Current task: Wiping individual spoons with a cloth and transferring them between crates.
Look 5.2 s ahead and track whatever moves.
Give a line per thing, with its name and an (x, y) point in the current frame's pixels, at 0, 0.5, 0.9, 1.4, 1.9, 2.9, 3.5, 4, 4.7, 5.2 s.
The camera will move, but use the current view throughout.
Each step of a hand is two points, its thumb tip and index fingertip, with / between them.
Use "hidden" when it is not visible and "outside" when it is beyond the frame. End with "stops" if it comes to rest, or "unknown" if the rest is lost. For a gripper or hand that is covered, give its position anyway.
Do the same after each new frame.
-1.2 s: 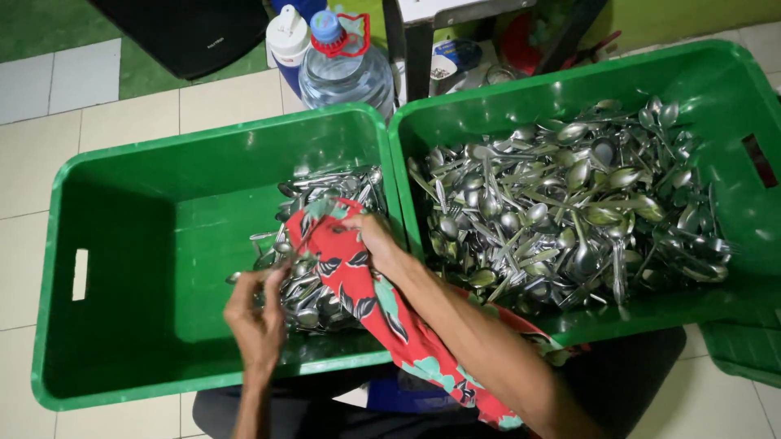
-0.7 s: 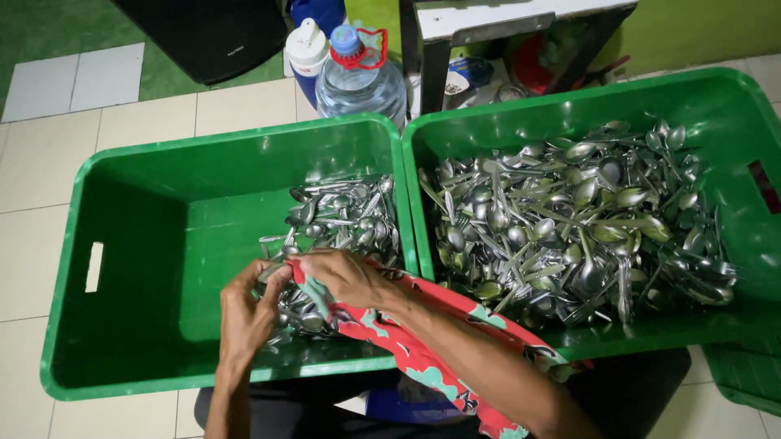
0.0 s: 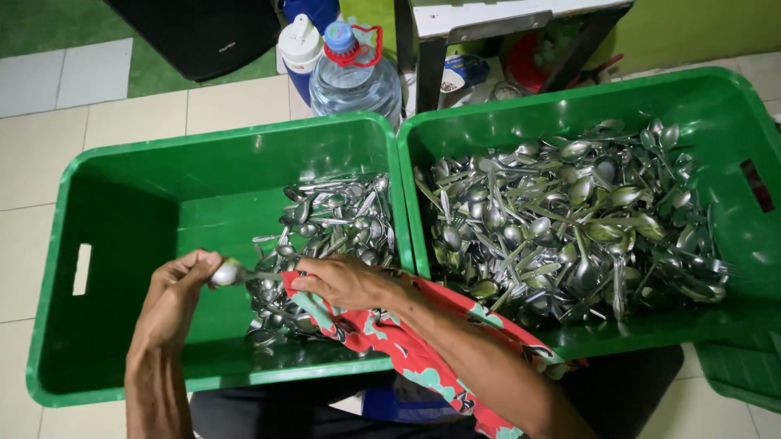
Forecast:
red floral cloth: (403, 341) (402, 336) (404, 338) (401, 332) (404, 324) (407, 344) (391, 322) (409, 334) (419, 333) (418, 350)
metal spoon: (248, 274) (319, 186) (302, 208) (322, 222) (334, 243) (327, 252) (332, 249) (333, 231) (344, 247) (320, 249)
left hand: (217, 254)/(224, 266) (366, 275)/(352, 289) (312, 218)/(340, 211) (312, 249)/(330, 254) (319, 270)/(335, 282) (331, 269)/(337, 274) (336, 266)/(350, 276) (339, 259)/(353, 271) (310, 214)/(319, 196) (310, 206)/(345, 193)
right hand: (302, 278)/(311, 287) (344, 218)/(345, 234) (330, 243)/(333, 253) (338, 224)/(326, 214) (365, 194)/(364, 182) (331, 231)/(332, 231) (338, 218)/(336, 205) (333, 227)/(343, 242) (366, 221)/(365, 216) (341, 231)/(330, 222)

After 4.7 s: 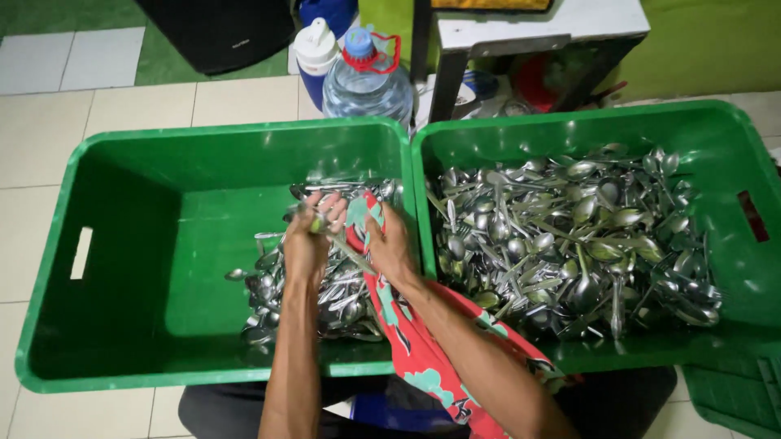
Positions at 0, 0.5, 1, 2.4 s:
red floral cloth: (412, 335) (412, 351) (408, 358) (411, 361)
metal spoon: (342, 245) (317, 246) (294, 247) hidden
left hand: (311, 210)/(321, 193) (312, 202)/(347, 191) (253, 213)/(269, 211) (334, 187)/(365, 172)
right hand: (367, 221)/(366, 216) (342, 229)/(332, 219) (324, 276)/(321, 267) (350, 296)/(343, 298)

